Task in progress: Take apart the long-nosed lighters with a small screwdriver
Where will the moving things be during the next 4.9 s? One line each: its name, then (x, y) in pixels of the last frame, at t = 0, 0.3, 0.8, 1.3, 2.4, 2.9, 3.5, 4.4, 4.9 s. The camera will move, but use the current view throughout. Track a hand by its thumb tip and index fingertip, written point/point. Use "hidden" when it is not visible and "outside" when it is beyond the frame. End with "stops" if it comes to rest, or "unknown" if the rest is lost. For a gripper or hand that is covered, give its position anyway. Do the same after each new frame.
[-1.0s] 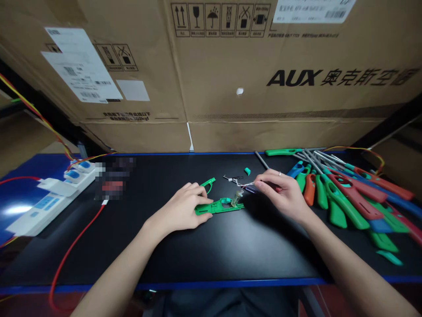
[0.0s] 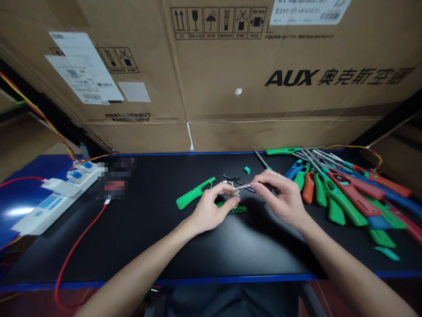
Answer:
green lighter casing half: (232, 210) (232, 210) (232, 210) (232, 210) (232, 210) (200, 217) (222, 186) (210, 177) hidden
green lighter casing half: (194, 194) (194, 194) (194, 194) (194, 194) (199, 176) (189, 185) (185, 187) (185, 176) (182, 160)
metal nozzle tube with white wires: (251, 185) (255, 181) (270, 166) (253, 177) (269, 164) (277, 158) (281, 157) (261, 166) (200, 179)
small translucent gas tank: (231, 195) (227, 190) (206, 183) (210, 189) (206, 188) stops
left hand: (239, 198)/(239, 195) (230, 194)/(232, 191) (205, 181)/(208, 181) (210, 188)/(212, 187) (203, 178)/(203, 170) (249, 212)/(249, 194) (222, 188)/(222, 174) (211, 181)/(212, 172) (188, 163)/(188, 156)
right hand: (254, 186)/(251, 189) (257, 181)/(254, 186) (274, 166)/(272, 169) (255, 178)/(252, 181) (271, 164)/(268, 167) (281, 158)/(275, 161) (284, 157)/(278, 159) (263, 165)/(258, 169) (197, 181)/(197, 182)

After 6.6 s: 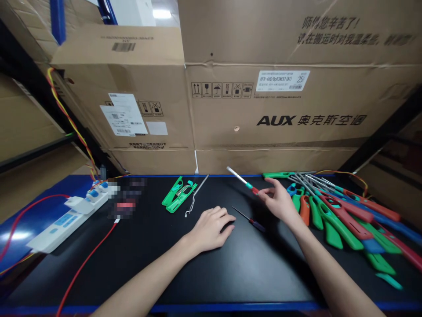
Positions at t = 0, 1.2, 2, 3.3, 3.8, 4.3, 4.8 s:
small screwdriver: (250, 220) (250, 221) (264, 186) (245, 202) (245, 202) (245, 207) (244, 206)
red long-nosed lighter: (259, 193) (204, 188) (210, 222) (222, 227) stops
left hand: (233, 228)/(235, 221) (174, 171)/(180, 175) (226, 223)/(228, 226) (235, 233)/(236, 226) stops
right hand: (259, 193)/(263, 180) (256, 226)/(257, 220) (262, 188)/(261, 184) (243, 202)/(247, 196) (244, 201)/(247, 196) (243, 201)/(243, 196) (241, 202)/(237, 195)

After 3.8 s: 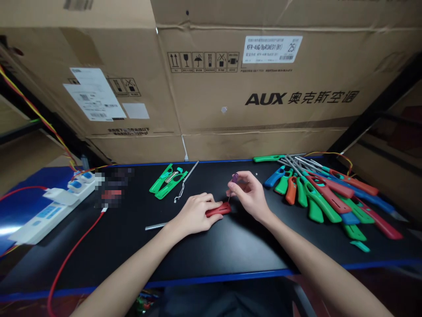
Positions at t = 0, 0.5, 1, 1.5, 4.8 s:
right hand: (230, 184)/(234, 179) (228, 184)/(229, 180) (226, 185)/(222, 179) (232, 181)/(224, 176) unknown

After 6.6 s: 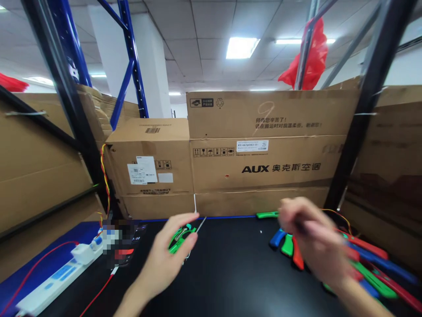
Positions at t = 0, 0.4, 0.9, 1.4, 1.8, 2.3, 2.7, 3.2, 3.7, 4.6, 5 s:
blue long-nosed lighter: (278, 237) (274, 244) (270, 251) (284, 235) (249, 233) (246, 228) (236, 244) (231, 246) (229, 237) (227, 258) (226, 259)
left hand: (191, 239)/(193, 222) (217, 249)/(221, 245) (216, 251)/(222, 246) (215, 252)/(222, 246) (224, 253)/(226, 241) (231, 233)/(234, 228) (222, 238)/(226, 242) (221, 255)/(222, 248) (215, 239)/(215, 237) (214, 268)/(232, 257) (218, 269)/(232, 261)
right hand: (279, 229)/(276, 232) (259, 228)/(262, 225) (267, 245)/(272, 234) (277, 228)/(274, 227) (271, 233)/(268, 229) (265, 239)/(261, 228) (254, 242)/(252, 239) (250, 237)/(246, 234) (251, 236)/(247, 231) (252, 239)/(243, 236) (249, 239)/(242, 236)

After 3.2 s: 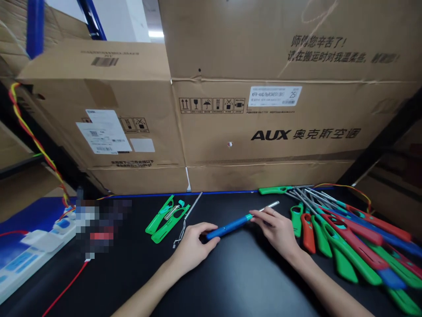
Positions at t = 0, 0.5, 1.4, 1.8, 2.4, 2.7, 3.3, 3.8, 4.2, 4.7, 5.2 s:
blue long-nosed lighter: (231, 227) (231, 221) (228, 249) (227, 249) (224, 235) (227, 243) (227, 250) (221, 235) (219, 229) (217, 221) (223, 258)
left hand: (219, 239)/(220, 230) (213, 228)/(213, 223) (212, 269)/(236, 250) (217, 267)/(235, 252) (217, 244)/(220, 231) (217, 250)/(227, 240) (221, 262)/(236, 254) (218, 241)/(227, 230) (221, 235)/(225, 223) (217, 209)/(225, 207) (240, 251)/(241, 250)
right hand: (255, 218)/(249, 214) (258, 219)/(253, 213) (260, 225)/(248, 220) (256, 224)/(247, 220) (247, 229)/(243, 222) (246, 231)/(241, 223) (266, 225)/(253, 223) (262, 227)/(248, 222) (261, 225)/(248, 221) (260, 224)/(248, 219) (269, 217)/(265, 206)

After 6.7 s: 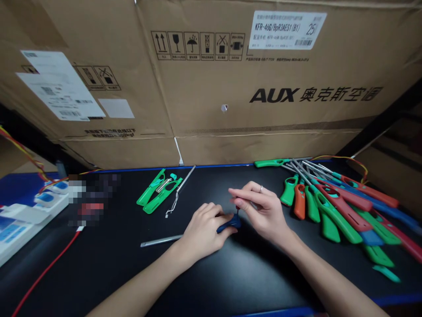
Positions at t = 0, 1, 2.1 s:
right hand: (237, 200)/(228, 193) (245, 200)/(237, 195) (248, 198)/(242, 191)

